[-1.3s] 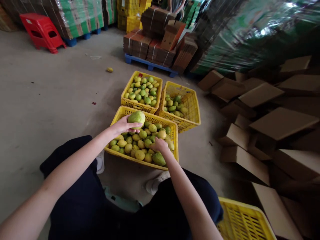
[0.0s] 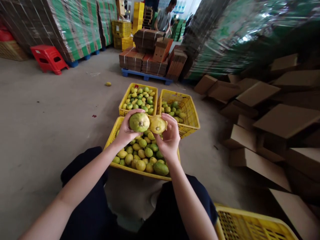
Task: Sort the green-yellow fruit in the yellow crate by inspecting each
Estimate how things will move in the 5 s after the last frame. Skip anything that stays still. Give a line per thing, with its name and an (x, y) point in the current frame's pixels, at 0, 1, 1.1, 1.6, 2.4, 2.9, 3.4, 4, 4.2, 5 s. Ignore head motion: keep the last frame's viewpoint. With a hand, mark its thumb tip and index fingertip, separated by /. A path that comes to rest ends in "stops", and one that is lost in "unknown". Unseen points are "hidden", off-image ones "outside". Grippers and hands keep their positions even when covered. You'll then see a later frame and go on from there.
large green lemon: (139, 122) (141, 120) (142, 121) (148, 128) (162, 122) (161, 124) (161, 126) (160, 128) (158, 125) (154, 135)
round yellow lemon: (158, 125) (160, 124) (157, 124) (151, 123) (142, 121) (144, 124) (143, 121) (143, 124) (138, 121) (128, 127)
left hand: (148, 133)/(141, 113) (137, 110)/(146, 121) (138, 112)/(146, 121) (156, 138)/(148, 115) (150, 132)/(142, 116) (142, 128)/(148, 117) (149, 131)/(146, 113) (142, 130)/(143, 120) (133, 113)/(140, 112) (124, 117)/(126, 118)
right hand: (154, 130)/(161, 119) (166, 120)/(164, 122) (164, 120)/(162, 121) (155, 121)/(140, 128) (165, 121)/(155, 120) (159, 130)/(162, 114) (153, 131)/(162, 115) (166, 118)/(158, 121) (167, 117)/(160, 118) (157, 124)/(152, 127)

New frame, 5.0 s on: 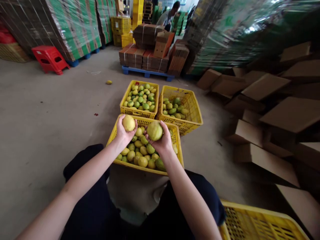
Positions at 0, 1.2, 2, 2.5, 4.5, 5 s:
large green lemon: (155, 131) (157, 129) (157, 131) (160, 128) (181, 130) hidden
round yellow lemon: (129, 123) (133, 121) (138, 129) (135, 124) hidden hidden
left hand: (124, 114)/(127, 115) (127, 115)/(134, 115) (137, 120)/(142, 118) (130, 118)/(136, 114) unknown
right hand: (159, 120)/(153, 123) (165, 122)/(160, 123) (166, 122)/(159, 120) (168, 122)/(162, 118) (187, 126)/(185, 122) unknown

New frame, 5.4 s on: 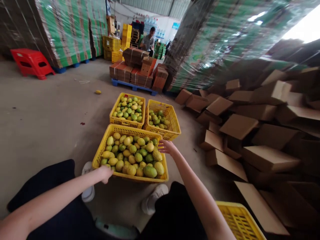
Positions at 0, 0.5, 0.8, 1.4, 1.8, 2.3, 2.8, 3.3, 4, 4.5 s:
large bumpy yellow-green lemon: hidden hidden hidden (119, 149) (125, 133) (108, 131) (108, 131) (129, 134) (132, 129) (134, 130)
small oval yellow-green lemon: hidden hidden hidden hidden hidden hidden hidden (146, 136) (143, 132) (151, 128)
right hand: (160, 139)/(160, 139) (156, 143)/(156, 143) (156, 147)/(157, 146) (155, 157)/(154, 151) (149, 162)/(148, 158) (111, 161)/(113, 161) (104, 154)/(109, 155) (144, 135)/(145, 134) (140, 137)/(145, 129) (156, 128)/(149, 129)

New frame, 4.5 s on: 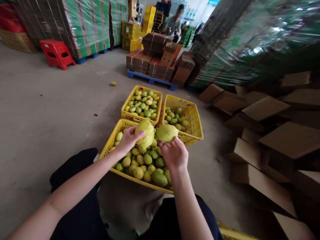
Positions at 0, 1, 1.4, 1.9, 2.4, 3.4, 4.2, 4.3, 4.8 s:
large bumpy yellow-green lemon: (145, 133) (142, 125) (149, 133) (146, 131) (146, 133) (147, 132) (147, 132) (147, 132) (142, 133)
small oval yellow-green lemon: (166, 133) (170, 137) (166, 137) (164, 137) (164, 137) (163, 136) (163, 136) (163, 136) (160, 139)
left hand: (147, 130)/(142, 133) (149, 135)/(138, 117) (149, 139)/(150, 128) (146, 139)/(145, 127) (148, 140)/(146, 126) (150, 140)/(146, 125) (151, 141)/(147, 124) (151, 141)/(147, 124) (140, 122)/(144, 132)
right hand: (174, 134)/(164, 133) (161, 140)/(178, 134) (165, 142)/(171, 132) (166, 143)/(167, 131) (166, 143)/(168, 131) (163, 143)/(166, 129) (162, 144)/(166, 129) (162, 144)/(166, 129) (152, 145)/(157, 128)

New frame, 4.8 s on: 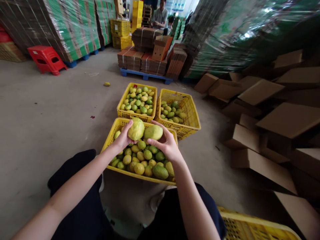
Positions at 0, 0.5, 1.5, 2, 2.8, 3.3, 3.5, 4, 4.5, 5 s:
large bumpy yellow-green lemon: (136, 129) (136, 133) (136, 135) (136, 135) (139, 131) (142, 131) (140, 130) (137, 133) (151, 136) (156, 134)
small oval yellow-green lemon: (154, 133) (151, 135) (151, 137) (151, 136) (156, 133) (158, 129) (157, 129) (146, 140) (140, 142) (142, 134)
left hand: (132, 118)/(139, 128) (134, 121)/(143, 129) (134, 123)/(143, 131) (135, 122)/(143, 129) (141, 128)/(141, 121) (148, 144)/(143, 124) (144, 131)/(139, 122) (135, 121)/(140, 127) (141, 131)/(144, 122) (146, 144)/(143, 127)
right hand: (146, 139)/(151, 123) (154, 126)/(150, 136) (153, 127)/(146, 136) (153, 127)/(147, 135) (154, 130)/(158, 128) (153, 134)/(160, 124) (152, 132)/(156, 125) (146, 137)/(143, 128) (158, 125)/(142, 134) (165, 125)/(148, 129)

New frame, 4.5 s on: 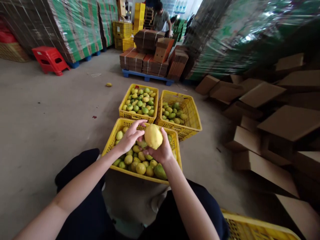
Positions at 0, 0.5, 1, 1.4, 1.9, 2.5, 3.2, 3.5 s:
large bumpy yellow-green lemon: (154, 136) (158, 134) (163, 130) (160, 130) (157, 131) stops
small oval yellow-green lemon: (143, 142) (144, 134) (137, 124) (139, 127) (136, 126) (141, 131) stops
left hand: (144, 131)/(147, 122) (148, 144)/(145, 128) (145, 134)/(139, 116) (149, 133)/(144, 123) (144, 128)/(140, 121) (149, 132)/(146, 128) (149, 138)/(147, 124) (147, 135)/(147, 124)
right hand: (160, 125)/(145, 134) (168, 125)/(150, 129) (167, 123)/(162, 125) (158, 129)/(163, 124) (153, 132)/(159, 124) (151, 133)/(157, 126) (149, 136)/(158, 125) (150, 136)/(158, 125)

